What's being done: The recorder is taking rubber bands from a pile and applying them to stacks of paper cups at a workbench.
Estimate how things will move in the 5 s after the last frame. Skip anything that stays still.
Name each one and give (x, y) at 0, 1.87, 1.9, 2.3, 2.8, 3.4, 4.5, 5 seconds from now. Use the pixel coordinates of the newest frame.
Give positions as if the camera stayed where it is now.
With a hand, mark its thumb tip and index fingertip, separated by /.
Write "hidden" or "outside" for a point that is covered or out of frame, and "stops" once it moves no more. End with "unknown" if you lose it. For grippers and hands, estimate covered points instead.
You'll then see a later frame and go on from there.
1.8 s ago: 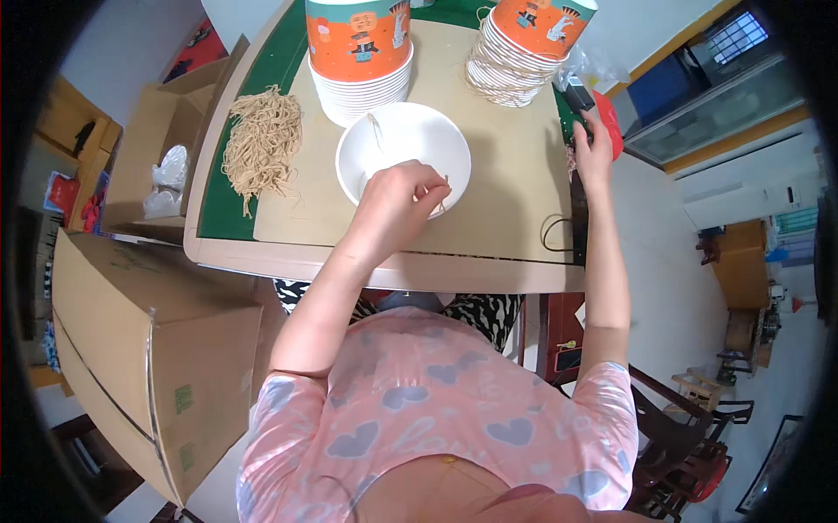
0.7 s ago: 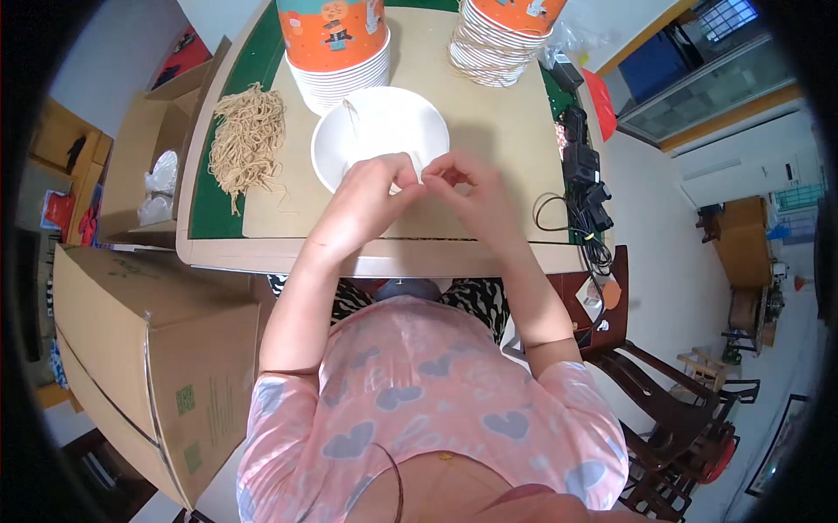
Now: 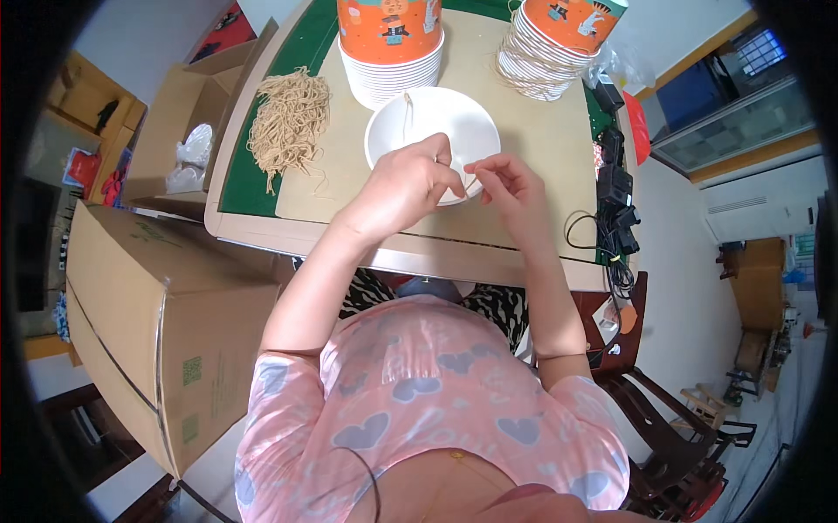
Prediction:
orange Halloween paper bucket: (432, 141) (420, 146) stops
left hand: (445, 189)/(457, 191) (459, 181)/(460, 184) (459, 182)/(461, 185) (458, 193)/(460, 187) (456, 185)/(458, 179) (454, 184)/(462, 172) (443, 181)/(445, 170) (442, 180)/(442, 173)
right hand: (479, 172)/(476, 168) (470, 200)/(468, 186) (471, 200)/(468, 185) (470, 197)/(473, 184) (466, 189)/(469, 189) (469, 187)/(471, 187) (459, 189)/(465, 175) (458, 189)/(465, 172)

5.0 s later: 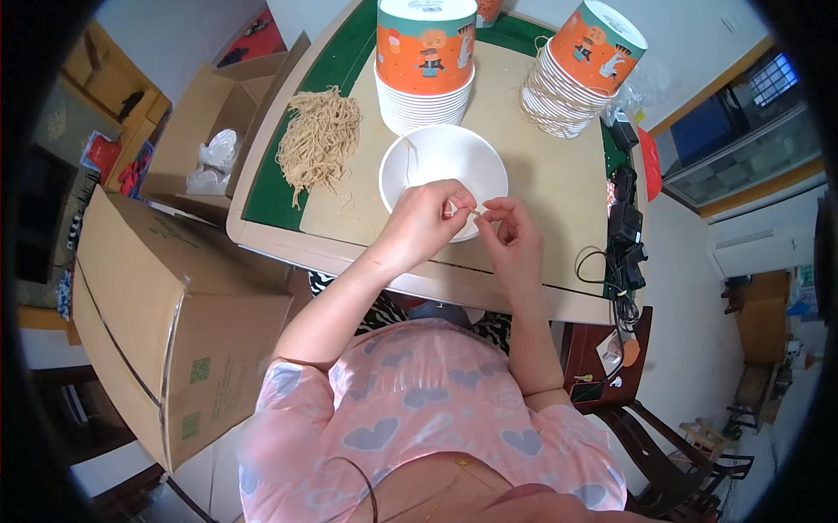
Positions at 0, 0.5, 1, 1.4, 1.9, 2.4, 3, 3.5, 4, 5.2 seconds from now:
orange Halloween paper bucket: (444, 177) (442, 178) (442, 180) (441, 180) (445, 183) (444, 182) (436, 179) (466, 224) (473, 232) (600, 41)
tan twine strand: (473, 212) (475, 211) (472, 210) (472, 210) (471, 210) (489, 218) (517, 209) (481, 161) hidden (607, 36)
left hand: (467, 212)/(467, 205) (469, 211)/(468, 208) (463, 201)/(460, 202) (465, 203)/(460, 206) (467, 203)/(461, 204) (482, 218)/(477, 212) (513, 216)/(507, 214) (427, 148)/(430, 156) (428, 207)/(433, 211) (471, 265)/(481, 246)
right hand: (480, 222)/(488, 206) (479, 220)/(484, 213) (480, 222)/(484, 215) (479, 221)/(483, 217) (479, 218)/(480, 215) (491, 226)/(495, 223) (515, 217)/(520, 204) (533, 183)/(535, 184) (503, 216)/(495, 199) (659, 37)/(647, 11)

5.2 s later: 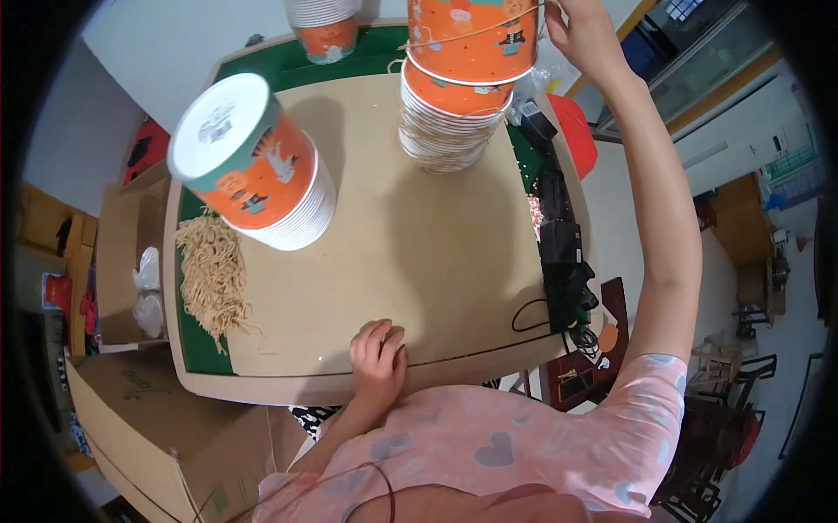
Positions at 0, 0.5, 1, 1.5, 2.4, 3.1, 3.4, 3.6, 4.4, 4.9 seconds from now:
orange Halloween paper bucket: (471, 37) (466, 63) (463, 50) (456, 52) stops
orange Halloween paper bucket: (244, 152) (244, 152) (244, 152) (239, 159) (229, 95) (393, 261) (402, 237) (425, 233) (224, 334) (179, 356)
left hand: (399, 353)/(400, 335) (397, 357)/(401, 342) (406, 348)/(405, 333) (415, 340)/(410, 327) (383, 336)/(381, 315) (333, 327)/(297, 306) (395, 320)/(355, 290) (332, 318)/(305, 292) (213, 378)/(178, 341) (179, 418)/(146, 386)
right hand: (554, 6)/outside (557, 67)/(523, 20) (528, 67)/(501, 19) (246, 136)/(250, 122) (561, 158)/(545, 132) (467, 276)/(471, 250) (465, 232)/(466, 208) (495, 235)/(492, 208) (350, 373)/(329, 346) (312, 357)/(290, 339)

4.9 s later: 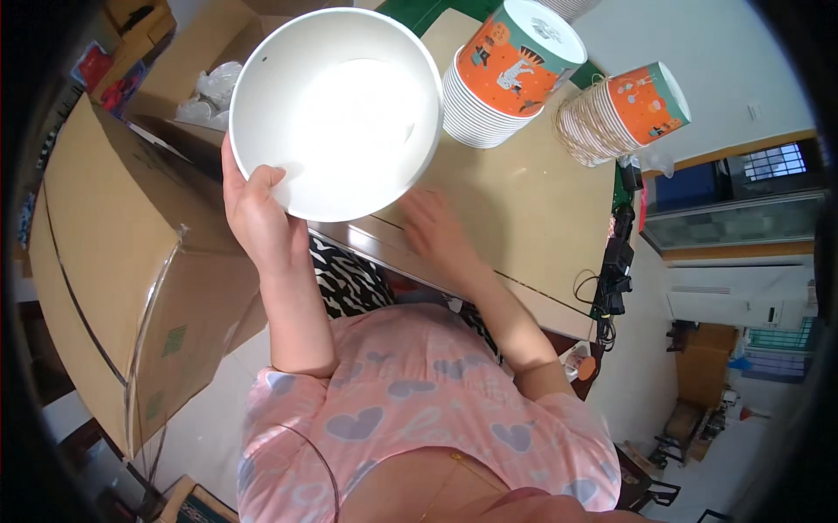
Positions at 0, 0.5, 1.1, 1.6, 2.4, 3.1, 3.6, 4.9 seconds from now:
orange Halloween paper bucket: (337, 115) (352, 132) (449, 176) (486, 201) (503, 200) (524, 197) stops
tan twine strand: hidden hidden hidden hidden hidden (400, 191) (413, 206) (625, 323)
small tangle of tan twine: hidden hidden hidden hidden hidden (369, 149) (380, 166) (355, 117)
left hand: (277, 171)/(249, 115) (293, 181)/(267, 123) (389, 200)/(375, 133) (461, 200)/(464, 155) (439, 234)/(447, 215) (433, 231)/(434, 226) (414, 223)/(418, 218) (351, 143)/(354, 137)
right hand: (414, 224)/(408, 195) (495, 234)/(502, 206) (520, 174)/(531, 156) (534, 196)/(539, 187) (539, 215)/(543, 204) (465, 270)/(460, 265) (481, 259)/(470, 258) (637, 329)/(641, 321)

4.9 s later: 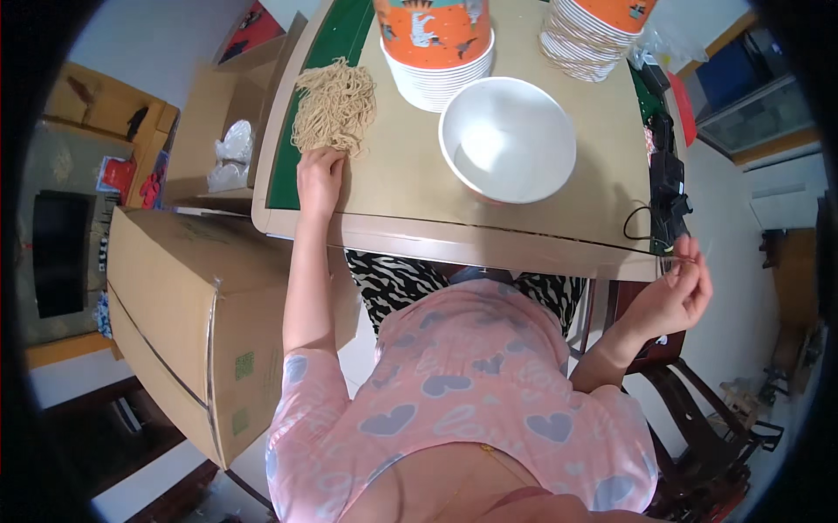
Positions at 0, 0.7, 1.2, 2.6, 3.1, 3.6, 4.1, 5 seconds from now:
orange Halloween paper bucket: (505, 143) (505, 143) (505, 143) (510, 131) (523, 128) stops
tan twine strand: (677, 259) (544, 252) (532, 254) (538, 238) (542, 243) (548, 222) stops
left hand: (340, 157)/(340, 150) (535, 257)/(539, 235) (530, 244)/(516, 264) (525, 179)/(525, 171) (548, 165)/(547, 154) (547, 207)/(538, 225) (540, 209)/(534, 231) (538, 220)/(532, 232)
right hand: (694, 264)/(696, 252) (555, 256)/(557, 239) (541, 259)/(544, 259) (545, 180)/(549, 178) (559, 180)/(564, 179) (551, 224)/(554, 221) (547, 227)/(548, 225) (548, 233)/(553, 228)

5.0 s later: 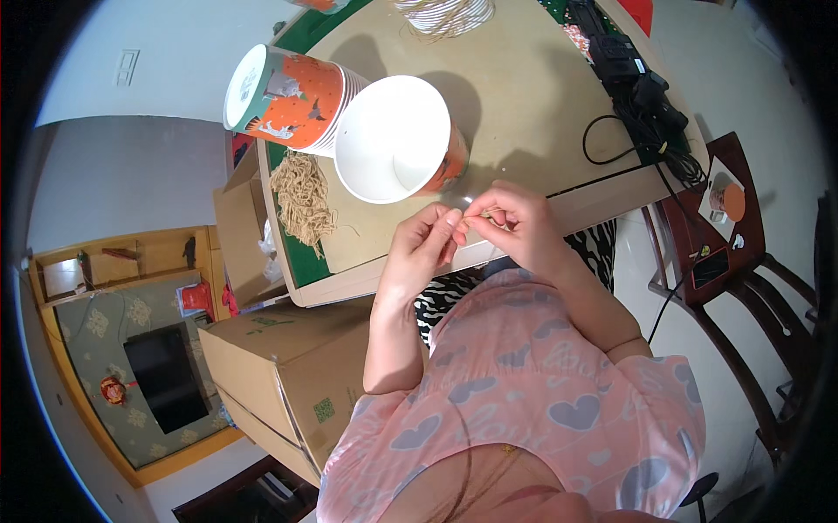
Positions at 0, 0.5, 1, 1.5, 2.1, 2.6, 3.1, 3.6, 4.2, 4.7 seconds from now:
tan twine strand: (463, 217) (461, 217) (464, 216) (462, 220) (479, 234) (475, 218) (478, 219) (477, 231) (455, 227) (428, 232)
left hand: (456, 216)/(461, 229) (450, 211)/(461, 229) (453, 214)/(461, 232) (457, 225)/(455, 226) (435, 194)/(438, 184) (430, 158)/(437, 142) (437, 155)/(439, 140) (424, 157)/(424, 158) (431, 165)/(417, 129) (430, 150)/(444, 152)
right hand: (473, 222)/(476, 214) (473, 222)/(476, 216) (474, 221)/(474, 214) (472, 224)/(472, 215) (470, 190)/(473, 190) (458, 156)/(465, 150) (459, 152)/(464, 148) (449, 161)/(440, 134) (444, 155)/(417, 128) (450, 151)/(447, 145)

